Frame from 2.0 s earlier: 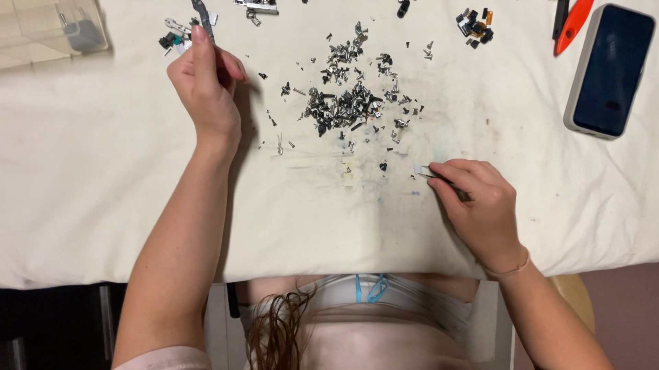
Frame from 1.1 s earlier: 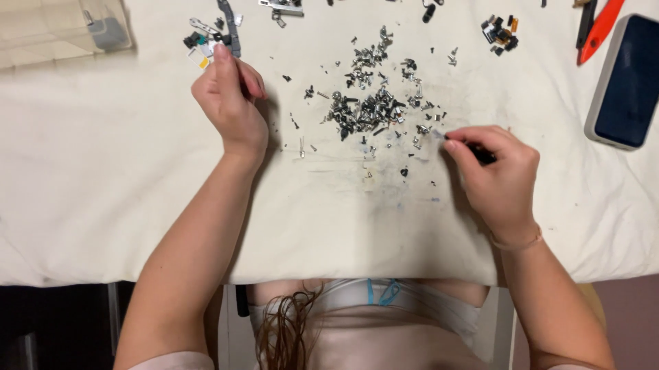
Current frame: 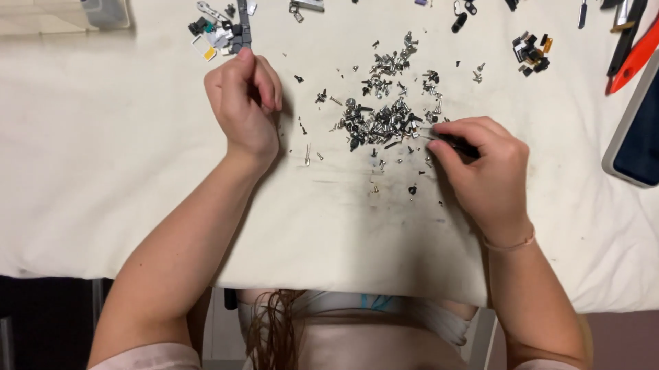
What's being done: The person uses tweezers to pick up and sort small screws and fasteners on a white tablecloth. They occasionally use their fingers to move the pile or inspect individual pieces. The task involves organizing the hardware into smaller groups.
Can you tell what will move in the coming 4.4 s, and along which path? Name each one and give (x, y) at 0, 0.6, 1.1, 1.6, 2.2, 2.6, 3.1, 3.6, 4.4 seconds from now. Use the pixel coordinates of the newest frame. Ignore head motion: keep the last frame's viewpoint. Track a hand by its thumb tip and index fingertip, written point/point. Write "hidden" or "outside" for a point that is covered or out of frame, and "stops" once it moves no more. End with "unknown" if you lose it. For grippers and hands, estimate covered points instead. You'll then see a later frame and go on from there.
black curved tweezers: (463, 146) (455, 150) (500, 170) (504, 167) (584, 86) (571, 90) (573, 85) (581, 88) (513, 130)
small black connector with metal tab: hidden hidden (440, 156) (442, 157) (561, 57) (543, 61) (548, 60) (555, 58) (481, 113)
left hand: (247, 56)/(267, 111) (248, 58)/(268, 112) (285, 78)/(301, 124) (280, 72)/(302, 121) (306, 83)/(311, 114) (305, 80)/(307, 112) (305, 80)/(307, 113) (305, 79)/(307, 113) (310, 83)/(312, 116)
right hand: (433, 140)/(435, 130) (429, 139)/(427, 140) (466, 171)/(457, 169) (450, 166)/(447, 166) (572, 69)/(567, 68) (548, 73)/(553, 67) (550, 72)/(559, 59) (556, 69)/(563, 60) (474, 118)/(484, 106)

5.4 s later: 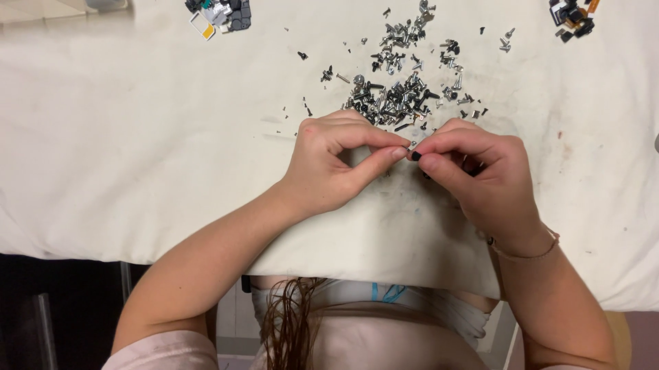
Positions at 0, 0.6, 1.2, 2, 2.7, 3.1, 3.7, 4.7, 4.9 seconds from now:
black curved tweezers: (472, 164) (467, 161) (589, 91) (539, 119) (516, 132) (509, 138) (512, 143) stops
small black connector with metal tab: (414, 155) (416, 152) (524, 65) hidden hidden hidden hidden hidden hidden
pile of small screws: (394, 98) (394, 98) (394, 98) (411, 94) (426, 86) stops
left hand: (404, 152)/(406, 147) (403, 153)/(406, 149) (378, 115)/(377, 103) (443, 138)/(447, 117) (450, 125)/(463, 110) (450, 115)/(460, 106) (454, 129)/(465, 108) (457, 128)/(464, 118) (453, 124)/(457, 122)
right hand: (424, 156)/(418, 155) (424, 156)/(414, 163) (546, 59)/(539, 63) (511, 108)/(498, 81) (463, 120)/(465, 116) (471, 122)/(474, 96) (458, 126)/(467, 117) (466, 120)/(469, 120) (471, 115)/(476, 114)

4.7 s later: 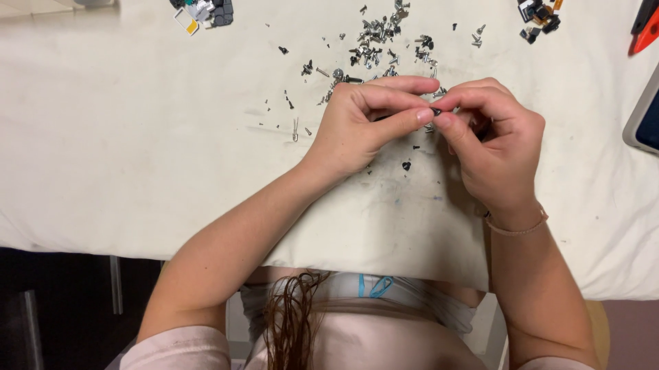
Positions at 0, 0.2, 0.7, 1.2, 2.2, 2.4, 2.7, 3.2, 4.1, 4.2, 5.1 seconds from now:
black curved tweezers: (482, 129) (481, 134) (477, 132) (482, 136) (490, 134) (487, 134) (480, 133) (486, 132) (467, 128) (468, 128) outside
small dark metal component: (436, 111) (437, 106) (436, 110) (435, 114) (440, 108) (437, 110) (432, 113) (425, 102) (428, 109) (429, 110) outside
left hand: (428, 116)/(435, 106) (424, 112)/(428, 111) (428, 115)/(428, 116) (426, 115)/(431, 113) (424, 112)/(426, 111) (424, 113)/(431, 109) (424, 111)/(423, 111) (418, 102)/(421, 106) (420, 106)/(423, 105) (421, 108)/(424, 107) outside/(120, 23)
right hand: (438, 109)/(441, 110) (442, 104)/(448, 103) (440, 110)/(437, 109) (446, 115)/(453, 82) (450, 105)/(447, 109) (449, 106)/(445, 108) (442, 108)/(438, 115) (449, 103)/(443, 97) (446, 114)/(438, 101) (446, 114)/(436, 104) outside

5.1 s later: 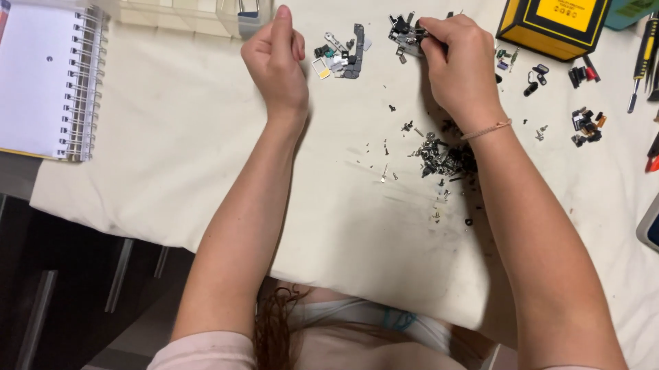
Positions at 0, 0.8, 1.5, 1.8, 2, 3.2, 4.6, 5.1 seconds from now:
black curved tweezers: (443, 43) (439, 27) (505, 62) (487, 144) (474, 152) (527, 131) (573, 197) (532, 212)
pile of small screws: (449, 157) (449, 157) (449, 157) (449, 157) (449, 157) (449, 157) (462, 167) (458, 163)
left hand: (282, 9)/(289, 60) (289, 10)/(295, 61) (299, 14)/(298, 60) (302, 27)/(296, 65) (299, 17)/(297, 62) (303, 12)/(293, 65) (468, 254)/(491, 171) (475, 224)/(480, 191)
right hand: (431, 39)/(418, 21) (435, 26)/(425, 9) (501, 66)/(491, 47) (470, 141)/(463, 122) (455, 142)/(445, 123) (507, 120)/(502, 100) (553, 183)/(555, 164) (510, 200)/(506, 184)

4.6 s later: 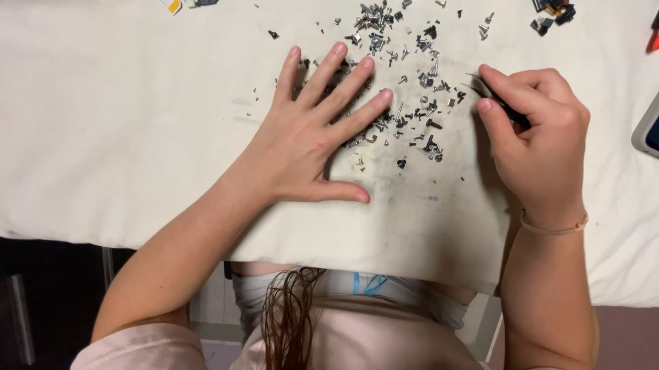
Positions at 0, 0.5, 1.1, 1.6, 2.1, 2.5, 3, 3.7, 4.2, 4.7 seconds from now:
black curved tweezers: (512, 111) (453, 141) (424, 159) (430, 156) outside outside (437, 35) (418, 67) (423, 67) (423, 67)
tiny metal part: hidden hidden hidden (371, 140) outside outside hidden hidden hidden hidden
left hand: (371, 206)/(392, 96) (375, 168)/(378, 125) (247, 38)/(255, 62) (236, 30)/(245, 55) (162, 35)/(153, 44) (187, 45)/(174, 41) (192, 49)/(179, 42) stops
right hand: (487, 97)/(486, 71) (427, 129)/(418, 110) (398, 144)/(385, 132) (398, 145)/(385, 137) outside outside (413, 22)/outside (383, 49)/(371, 38) (388, 51)/(376, 37) (390, 50)/(376, 44)

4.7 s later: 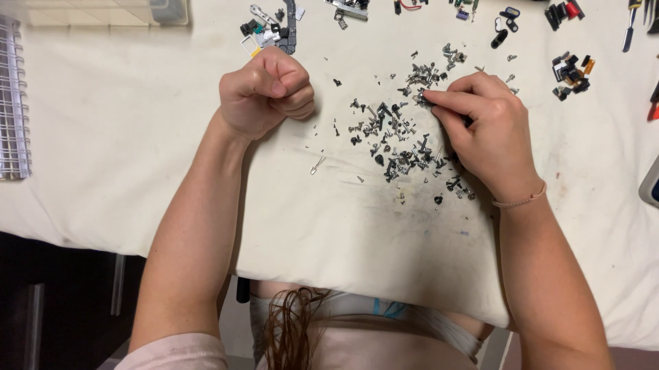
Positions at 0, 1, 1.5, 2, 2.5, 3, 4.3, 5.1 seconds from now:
black curved tweezers: (465, 119) (527, 75) (509, 42) (496, 76) (464, 110) (480, 101) (438, 46) (424, 56)
tiny metal part: (417, 97) (485, 42) (467, 16) hidden hidden hidden hidden hidden
left hand: (281, 95)/(267, 84) (282, 99)/(268, 86) (284, 103)/(273, 91) (283, 100)/(269, 87) (281, 100)/(269, 87) (281, 101)/(269, 85) (282, 105)/(271, 90) (279, 115)/(273, 95)
right hand: (436, 103)/(425, 97) (498, 55)/(499, 43) (489, 31)/(486, 14) (474, 65)/(470, 46) (459, 82)/(455, 71) (475, 77)/(469, 73) (416, 38)/(413, 32) (405, 51)/(397, 26)

